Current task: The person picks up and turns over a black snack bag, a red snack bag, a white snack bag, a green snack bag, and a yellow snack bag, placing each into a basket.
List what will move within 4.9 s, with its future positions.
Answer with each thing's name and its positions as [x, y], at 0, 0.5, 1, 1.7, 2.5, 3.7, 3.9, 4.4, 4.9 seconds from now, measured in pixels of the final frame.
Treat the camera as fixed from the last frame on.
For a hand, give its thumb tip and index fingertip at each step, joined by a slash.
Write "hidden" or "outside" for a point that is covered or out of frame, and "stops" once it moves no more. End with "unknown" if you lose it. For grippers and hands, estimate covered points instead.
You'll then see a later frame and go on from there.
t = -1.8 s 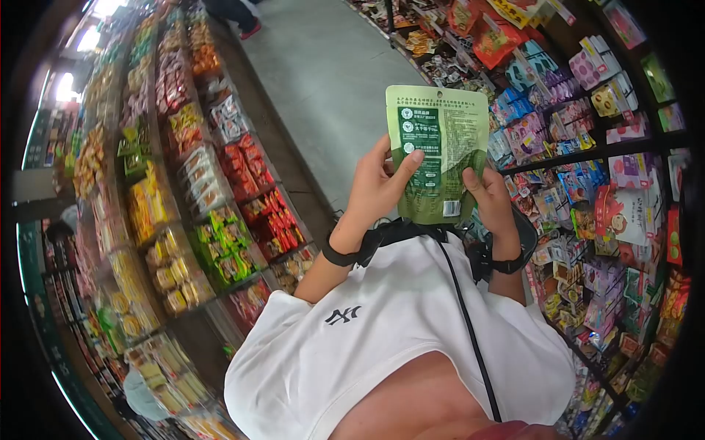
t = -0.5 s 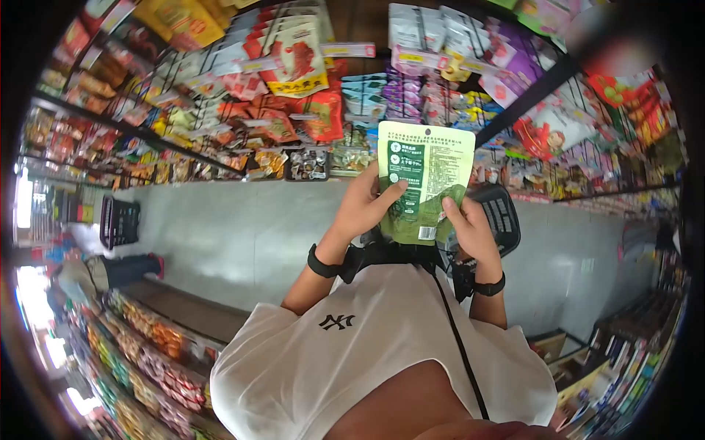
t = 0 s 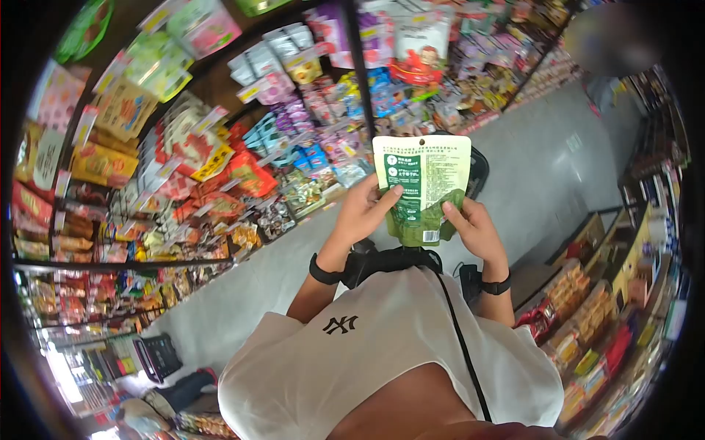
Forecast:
light green snack pouch: [422, 189] [524, 244] [522, 171] [481, 150] [446, 206] hidden hidden hidden hidden
left hand: [400, 190]/[400, 169] [510, 238]/[507, 226] [504, 163]/[497, 159] [464, 149]/[461, 148] [448, 222]/[447, 222] [563, 125]/[561, 122] [588, 124]/[585, 122] [572, 102]/[565, 87] [502, 32]/[475, 19]
right hand: [445, 206]/[439, 207] [525, 262]/[524, 254] [536, 174]/[533, 168] [495, 138]/[490, 145] [452, 210]/[453, 211] [594, 175]/[587, 173] [610, 183]/[604, 181] [611, 173]/[605, 172] [593, 103]/[588, 104]

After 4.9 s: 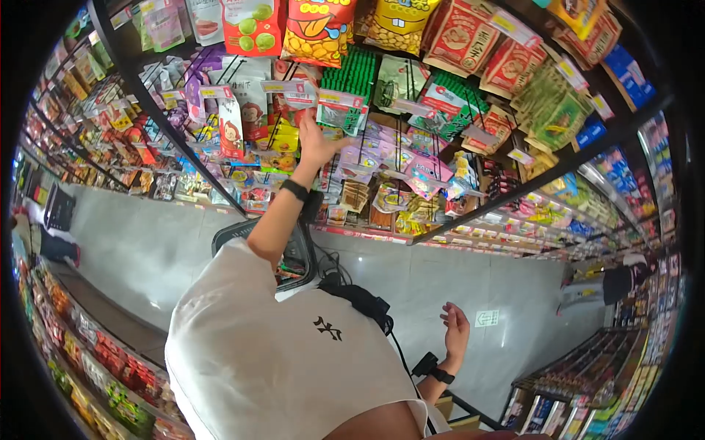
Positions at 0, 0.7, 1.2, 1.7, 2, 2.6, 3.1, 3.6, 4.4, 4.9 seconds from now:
green and white snack bag: [340, 113] [341, 121] [355, 144] [356, 287] [283, 319] [166, 292] [140, 264] [112, 268] [144, 305] [233, 277]
left hand: [349, 140]/[308, 108] [330, 128]/[328, 125] [341, 145]/[342, 152] [364, 328]/[362, 305] [299, 370]/[268, 352] [170, 333]/[161, 325] [131, 292]/[130, 289] [105, 300]/[101, 297] [124, 317]/[122, 319] [214, 283]/[207, 287]
right hand: [452, 309]/[449, 304] [464, 214]/[460, 211] [438, 227]/[432, 223] [371, 324]/[352, 298] [305, 325]/[289, 313] [184, 297]/[176, 290] [150, 268]/[148, 262] [117, 277]/[117, 271] [148, 305]/[145, 298] [243, 265]/[248, 272]

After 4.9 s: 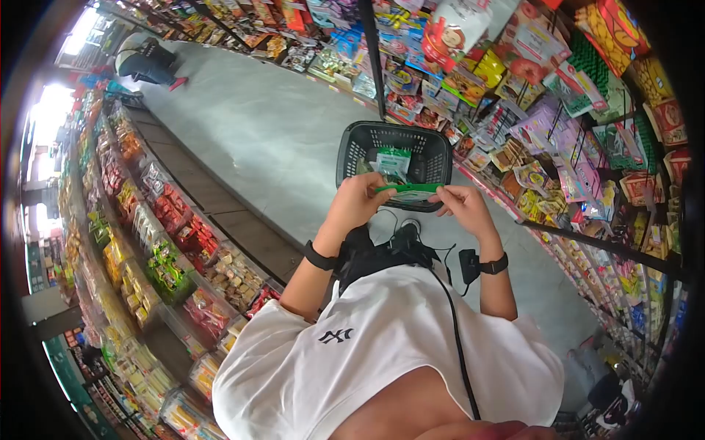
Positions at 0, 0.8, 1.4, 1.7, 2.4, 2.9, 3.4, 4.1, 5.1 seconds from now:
green and white snack bag: [574, 90] [574, 90] [574, 90] [574, 90] [574, 90] [574, 90] [572, 90] [587, 119] [567, 296]
left hand: [394, 194]/[381, 194] [392, 200]/[393, 199] [392, 208]/[392, 199] [389, 208]/[392, 206] [478, 166]/[485, 161] [561, 155]/[553, 120] [578, 113]/[555, 74] [576, 119]/[572, 103] [551, 306]/[560, 291]
right hand: [439, 190]/[433, 196] [409, 200]/[409, 203] [410, 216]/[418, 208] [434, 232]/[440, 231] [516, 248]/[513, 243] [558, 287]/[554, 280] [580, 267]/[574, 263] [581, 226]/[575, 221] [546, 306]/[549, 287]

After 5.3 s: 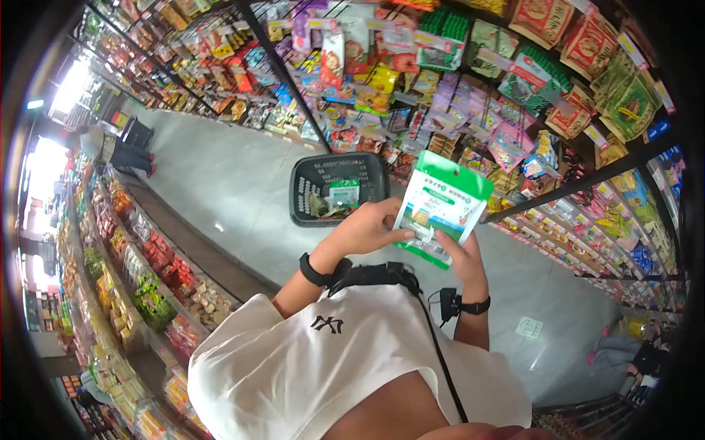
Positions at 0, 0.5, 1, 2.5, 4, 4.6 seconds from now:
green and white snack bag: [442, 209] [276, 193] [247, 157] [201, 124] [207, 141] [297, 146]
left hand: [409, 233]/[405, 211] [265, 227]/[259, 212] [235, 181]/[237, 176] [191, 136]/[196, 133] [203, 143]/[203, 139] [288, 150]/[288, 146]
right hand: [439, 233]/[437, 213] [297, 201]/[297, 191] [265, 158]/[267, 156] [210, 130]/[217, 125] [218, 147]/[222, 141] [311, 141]/[315, 148]

